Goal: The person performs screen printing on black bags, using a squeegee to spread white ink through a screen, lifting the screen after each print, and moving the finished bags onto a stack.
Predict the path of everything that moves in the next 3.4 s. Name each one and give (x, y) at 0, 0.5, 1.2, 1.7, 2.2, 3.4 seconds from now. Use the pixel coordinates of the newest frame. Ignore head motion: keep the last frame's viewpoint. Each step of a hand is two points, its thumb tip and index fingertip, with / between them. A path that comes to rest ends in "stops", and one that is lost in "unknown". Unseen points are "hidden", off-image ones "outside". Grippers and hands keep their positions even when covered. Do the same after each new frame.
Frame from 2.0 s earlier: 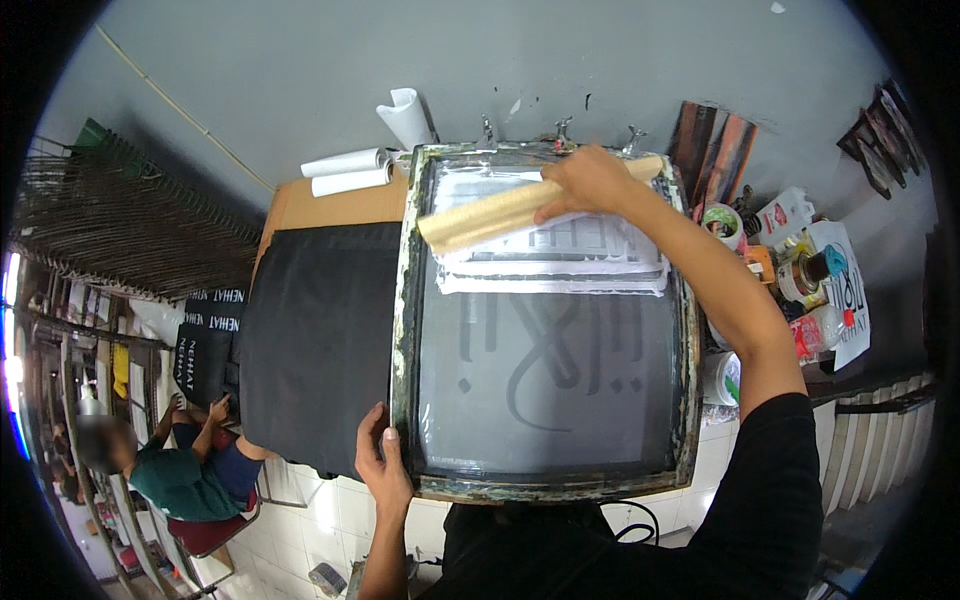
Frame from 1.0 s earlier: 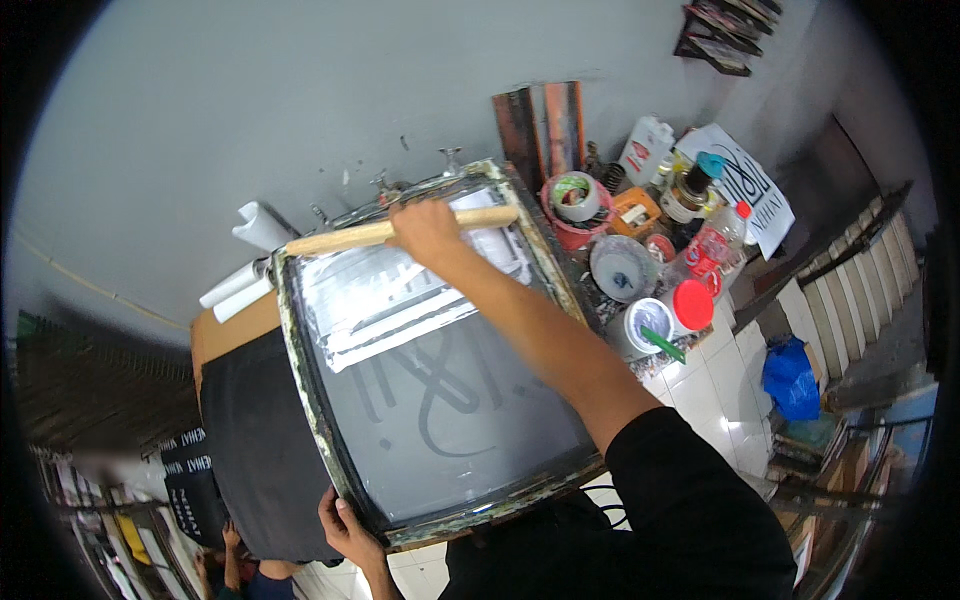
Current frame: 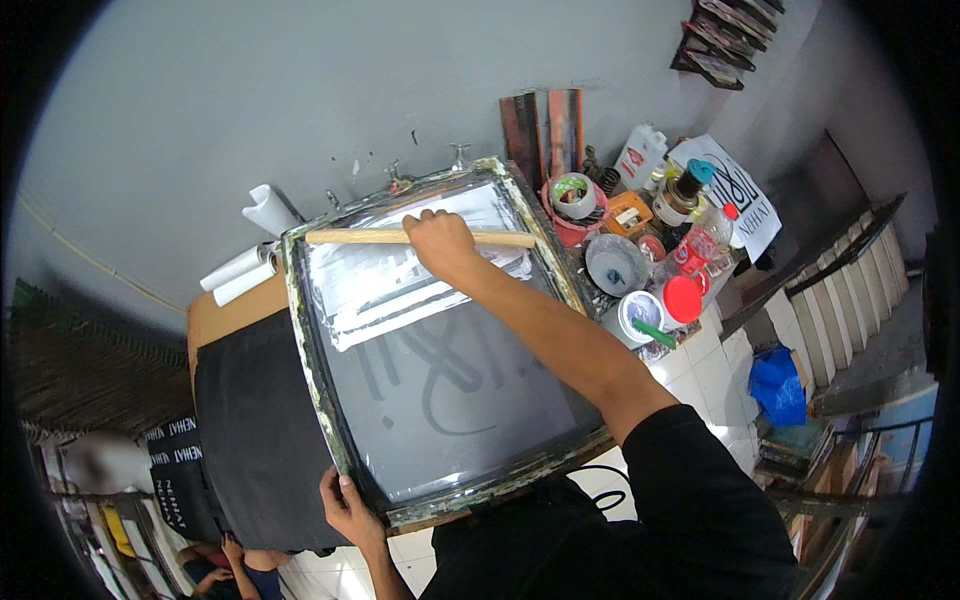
wooden squeegee: (422, 237) (435, 231) (419, 275) (430, 296) (404, 202) (422, 301)
left hand: (342, 476)/(337, 469) (343, 478)/(339, 470) (347, 478)/(340, 469) (349, 479)/(340, 470) (314, 349)/(287, 324) (352, 336)/(341, 321)
right hand: (420, 238)/(419, 229) (423, 243)/(435, 221) (429, 289)/(435, 273) (446, 301)/(439, 293) (404, 218)/(404, 194) (478, 287)/(492, 268)

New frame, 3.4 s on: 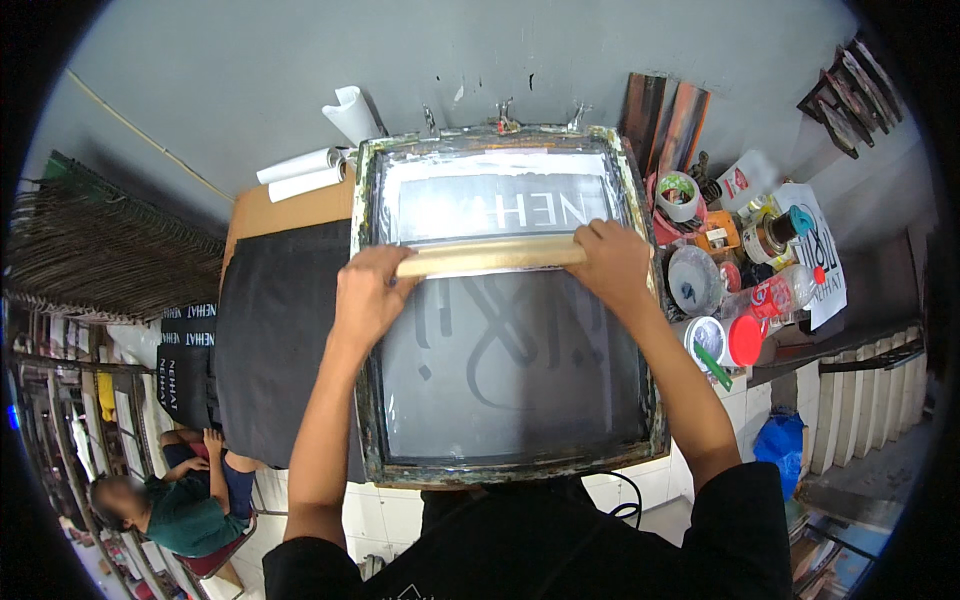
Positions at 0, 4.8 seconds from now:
black fabric bag: (285, 345) (518, 313)
left hand: (416, 271)/(409, 251) (611, 229)/(558, 165)

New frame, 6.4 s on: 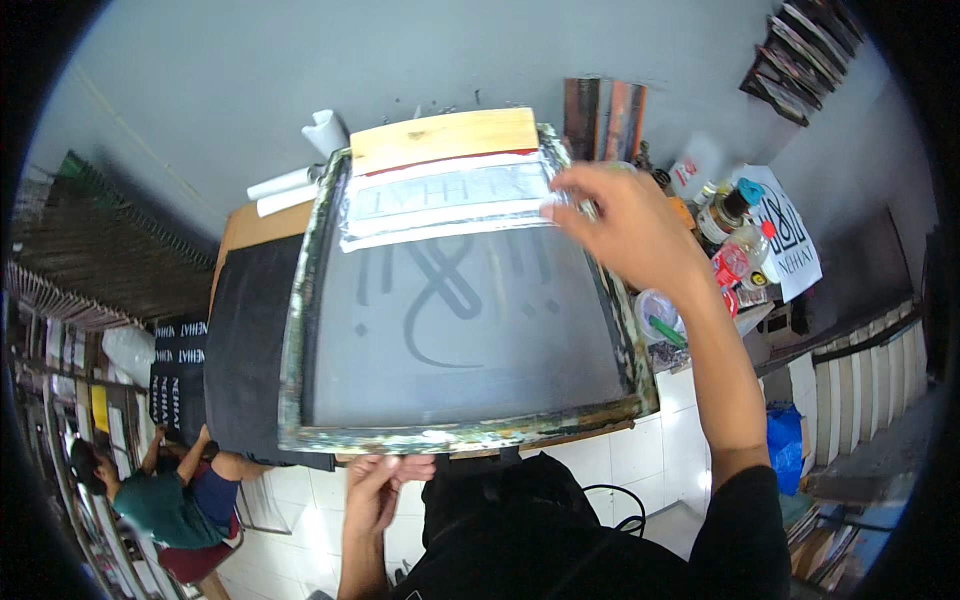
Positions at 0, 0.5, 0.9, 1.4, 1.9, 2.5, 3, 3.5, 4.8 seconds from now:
wooden squeegee: (444, 141) (445, 148) (453, 230) (446, 175) (437, 155) (448, 192) (446, 240) (449, 189) hidden
paint-stained screen printing frame: (458, 274) (458, 286) (456, 284) (457, 284) (457, 284) (457, 284) (457, 284) (467, 286) (407, 94)
left hand: (394, 459)/(405, 455) (407, 454)/(431, 467) (357, 389)/(376, 400) (365, 362)/(379, 363) (375, 169)/(368, 151) (380, 213)/(374, 202) (378, 273)/(371, 245) (377, 459)/(399, 463) (270, 283)/(284, 181)
right hand: (554, 216)/(565, 190) (468, 152)/(472, 120) (495, 244)/(493, 225) (472, 185)/(473, 169) (475, 171)/(498, 150) (476, 208)/(506, 187) (504, 246)/(503, 232) (491, 197)/(497, 178) outside

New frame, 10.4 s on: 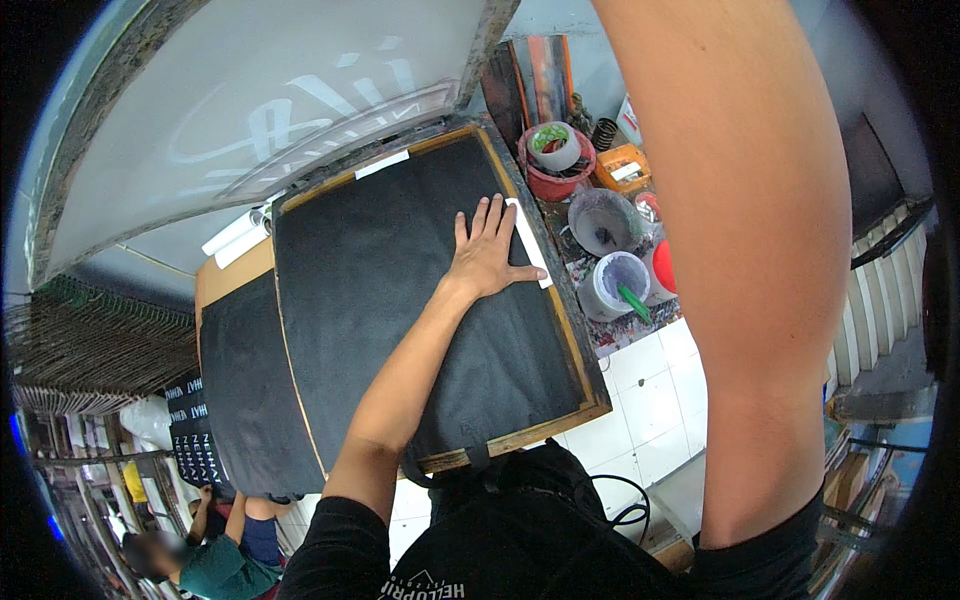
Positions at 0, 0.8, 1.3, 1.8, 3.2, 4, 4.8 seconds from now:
wooden squeegee: hidden hidden hidden hidden (331, 172) (375, 251) (345, 169)
paint-stained screen printing frame: (270, 112) (272, 99) (272, 101) hidden (417, 284) (419, 294) (413, 296)

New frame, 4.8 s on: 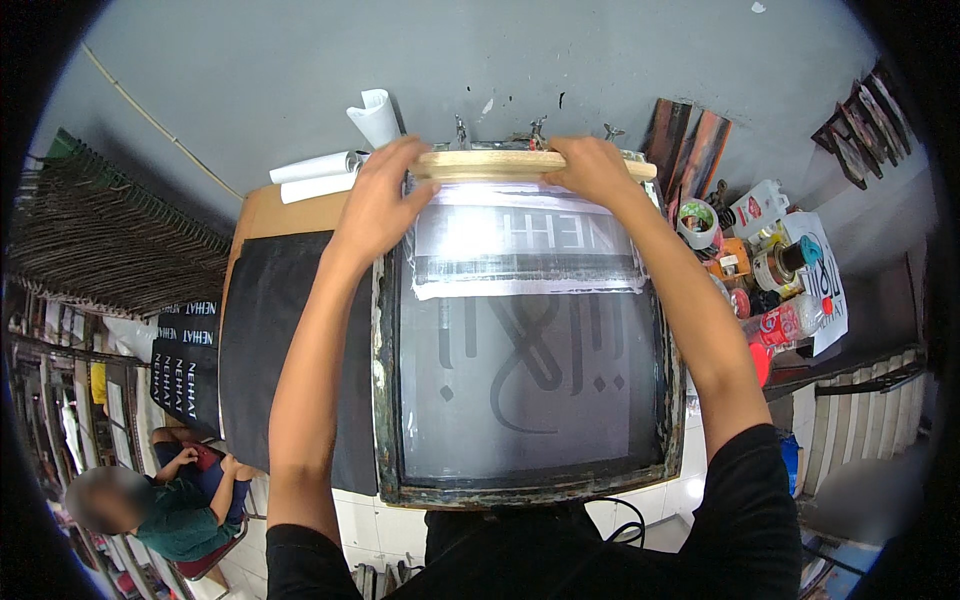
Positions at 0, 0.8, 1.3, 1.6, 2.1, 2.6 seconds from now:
wooden squeegee: (528, 167) (541, 232) (542, 281) (544, 232) (531, 156) (618, 264)
left hand: (433, 177)/(426, 157) (451, 246)/(441, 228) (446, 355)/(399, 287) (435, 503)/(371, 423) (429, 490)/(367, 452) (401, 532)/(252, 501)
right hand: (547, 180)/(557, 152) (558, 247)/(594, 227) (587, 288)/(587, 270) (583, 244)/(585, 225) (562, 159)/(569, 126) (731, 455)/(753, 420)

